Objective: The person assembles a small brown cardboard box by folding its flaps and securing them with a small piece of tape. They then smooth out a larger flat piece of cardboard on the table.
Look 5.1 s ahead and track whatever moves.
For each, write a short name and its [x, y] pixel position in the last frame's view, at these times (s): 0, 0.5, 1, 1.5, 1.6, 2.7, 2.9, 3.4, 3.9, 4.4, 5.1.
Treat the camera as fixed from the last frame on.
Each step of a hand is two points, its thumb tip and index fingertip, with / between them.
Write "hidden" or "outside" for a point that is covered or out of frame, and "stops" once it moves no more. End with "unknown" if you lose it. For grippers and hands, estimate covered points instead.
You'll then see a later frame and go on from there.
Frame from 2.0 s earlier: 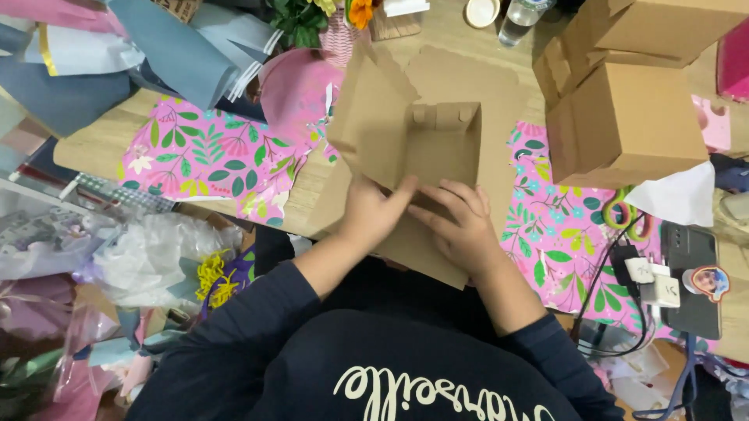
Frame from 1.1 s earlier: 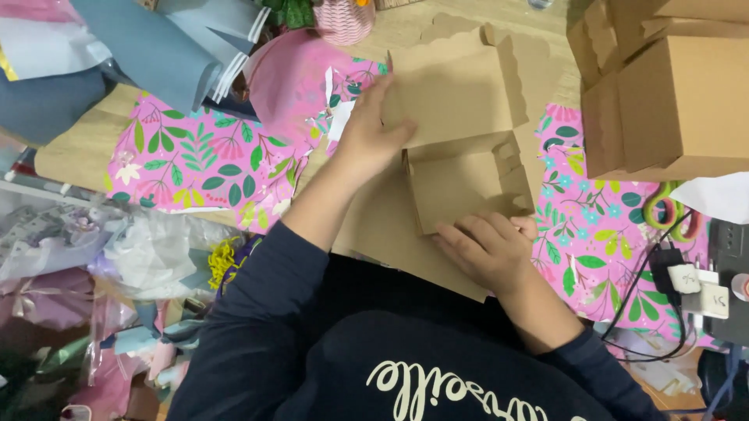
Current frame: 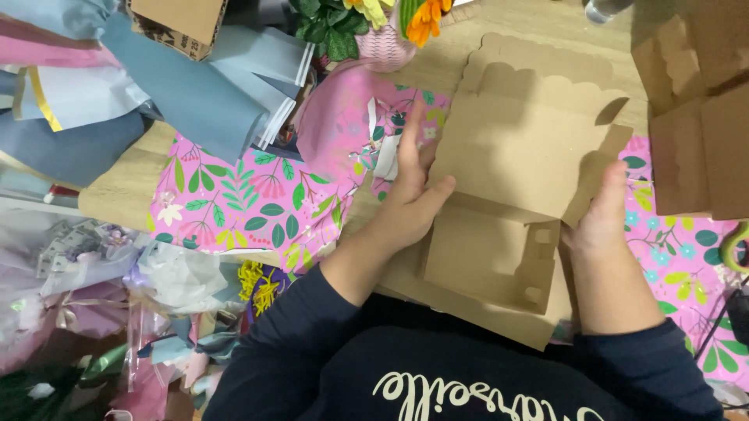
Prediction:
small brown cardboard box: [506, 199] [511, 199] [501, 197] [503, 202] [505, 203] [541, 202] [532, 174] [522, 178] [524, 164] [523, 161] [533, 156]
left hand: [452, 176]/[416, 109] [445, 172]/[470, 131] [464, 175]/[439, 181] [462, 176]/[452, 186] [458, 171]/[453, 179] [504, 105]/[485, 136] [501, 77]/[492, 101] [500, 114]/[502, 38] [487, 87]/[494, 26] [471, 83]/[485, 24] [483, 82]/[473, 77]
right hand: [621, 166]/[570, 133] [586, 162]/[571, 123] [563, 169]/[542, 160] [558, 174]/[562, 202] [559, 174]/[567, 202] [641, 141]/[617, 163] [626, 114]/[607, 140] [558, 155]/[622, 78] [610, 128]/[585, 103] [606, 121]/[625, 64] [626, 132]/[675, 110]

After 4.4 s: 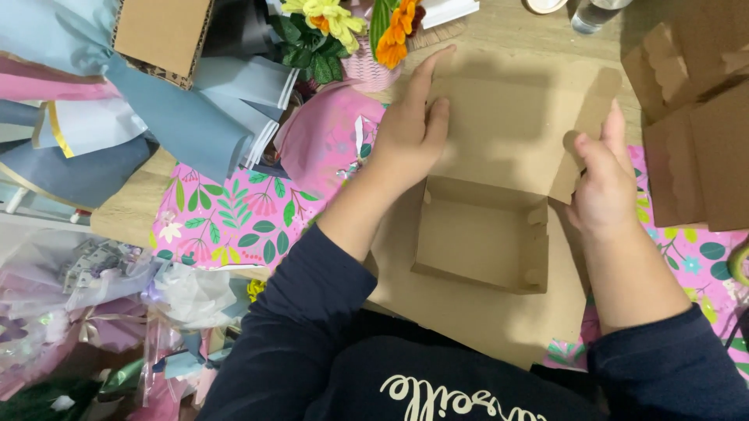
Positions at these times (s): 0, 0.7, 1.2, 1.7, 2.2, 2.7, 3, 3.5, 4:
left hand: [439, 107]/[449, 52] [442, 108]/[432, 103] [435, 105]/[441, 90] [426, 117]/[454, 81] [432, 103]/[447, 69] [439, 119]/[480, 93] [412, 143]/[442, 78] [439, 145]/[448, 125] [447, 131]/[450, 132]
right hand: [578, 141]/[595, 84] [594, 151]/[634, 130] [597, 149]/[654, 105] [595, 153]/[650, 110] [594, 153]/[662, 111] [590, 161]/[646, 125] [586, 163]/[646, 129] [581, 169]/[609, 152] [562, 169]/[599, 163]

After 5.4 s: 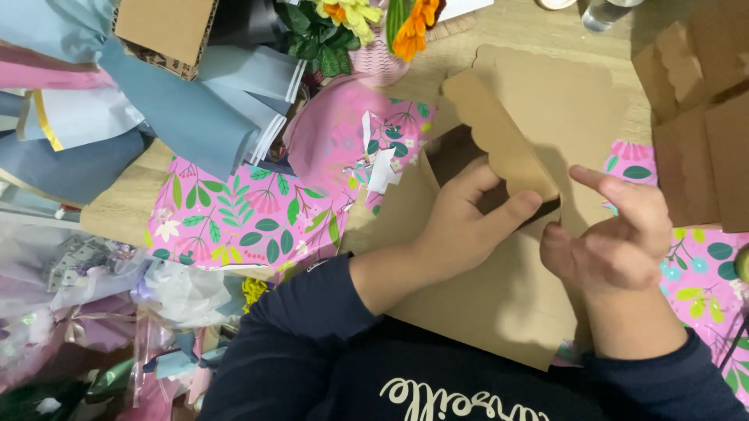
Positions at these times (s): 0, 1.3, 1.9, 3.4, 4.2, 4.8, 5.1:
small brown cardboard box: [489, 152] [487, 142] [493, 132] [495, 126] [495, 125] [504, 125] [511, 128]
left hand: [532, 194]/[541, 175] [537, 186]/[529, 181] [534, 189]/[538, 184] [537, 181]/[526, 179] [534, 183]/[526, 181] [533, 188]/[532, 185] [525, 175]/[530, 167]
right hand: [554, 225]/[599, 246] [595, 189]/[580, 194] [586, 181]/[572, 191] [552, 180]/[560, 190] [543, 183]/[558, 191] [543, 189]/[559, 192] [561, 208]/[554, 188]

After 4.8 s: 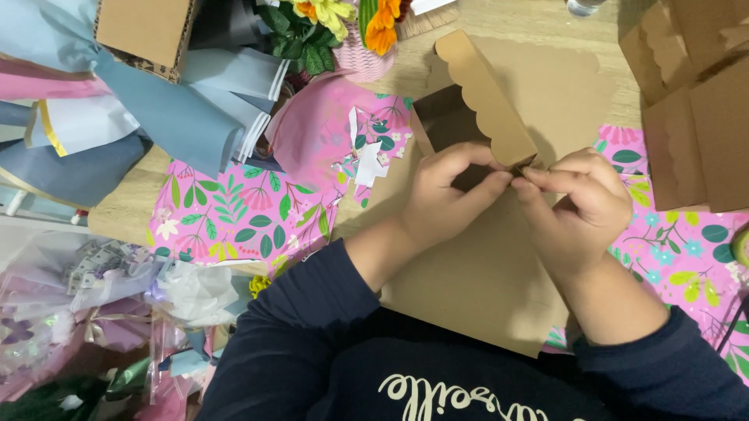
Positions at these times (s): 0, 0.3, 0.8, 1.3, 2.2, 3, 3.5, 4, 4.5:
left hand: [504, 173]/[504, 170] [497, 160]/[500, 152] [508, 168]/[511, 161] [492, 167]/[495, 162] [499, 171]/[491, 169] [506, 172]/[504, 170] [506, 172]/[503, 172] [507, 173]/[507, 170] [504, 177]/[510, 170]
right hand: [516, 174]/[532, 176] [531, 191]/[526, 172] [530, 176]/[530, 181] [530, 170]/[528, 176] [525, 170]/[521, 173] [519, 167]/[527, 172] [525, 168]/[524, 174] [519, 168]/[526, 173] [512, 174]/[549, 146]

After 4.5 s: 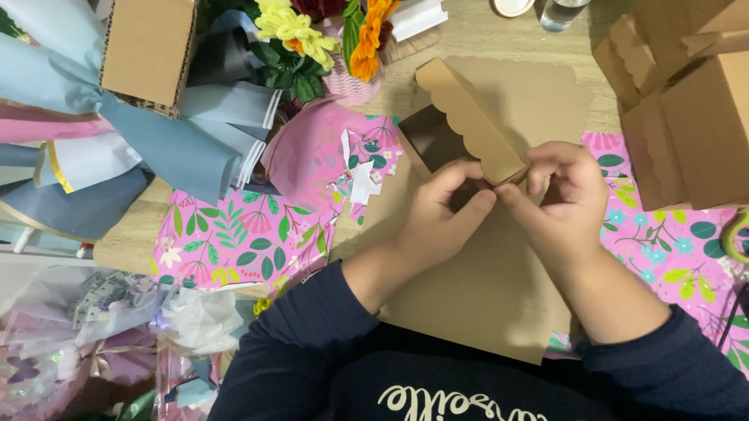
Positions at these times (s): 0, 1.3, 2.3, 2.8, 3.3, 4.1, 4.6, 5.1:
small brown cardboard box: [465, 129] [530, 127] [525, 115] [524, 111] [522, 116] [520, 129] [517, 115] [510, 116]
left hand: [490, 187]/[496, 181] [480, 168]/[488, 147] [498, 172]/[488, 163] [495, 175]/[491, 169] [492, 172]/[487, 176] [474, 164]/[472, 181] [490, 169]/[479, 181] [483, 166]/[473, 175]
right hand: [499, 184]/[531, 156] [594, 124]/[637, 69] [517, 159]/[513, 163] [513, 166]/[510, 171] [510, 169]/[513, 181] [493, 178]/[499, 185] [510, 176]/[503, 174] [492, 186]/[495, 173]

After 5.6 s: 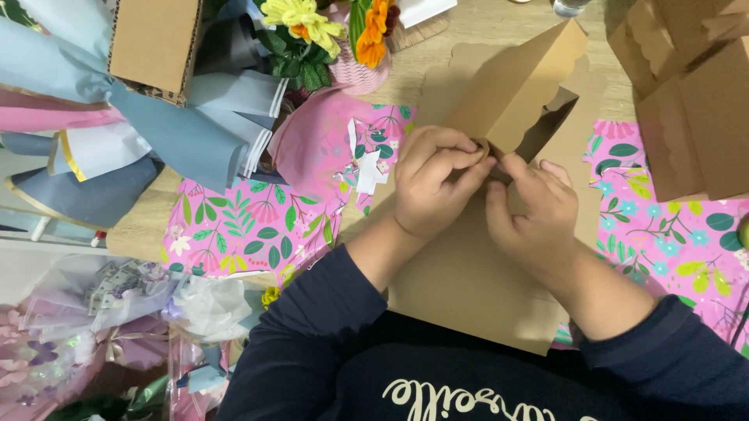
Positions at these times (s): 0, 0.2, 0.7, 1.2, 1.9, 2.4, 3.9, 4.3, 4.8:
small brown cardboard box: [518, 101] [521, 101] [521, 96] [516, 99] [518, 106] [518, 101] [539, 121] [538, 123] [538, 151]
left hand: [489, 151]/[479, 159] [491, 154]/[480, 165] [498, 156]/[503, 159] [508, 175]/[502, 174] [503, 178]/[495, 175] [506, 175]/[500, 170] [521, 199]/[503, 167] [525, 201]/[514, 166] [474, 197]/[463, 128]
right hand: [496, 179]/[501, 159] [501, 179]/[503, 163] [519, 163]/[522, 156] [521, 165]/[533, 163] [521, 171]/[528, 175] [528, 167]/[535, 161] [523, 176]/[517, 167] [524, 174]/[512, 156] [483, 150]/[478, 156]

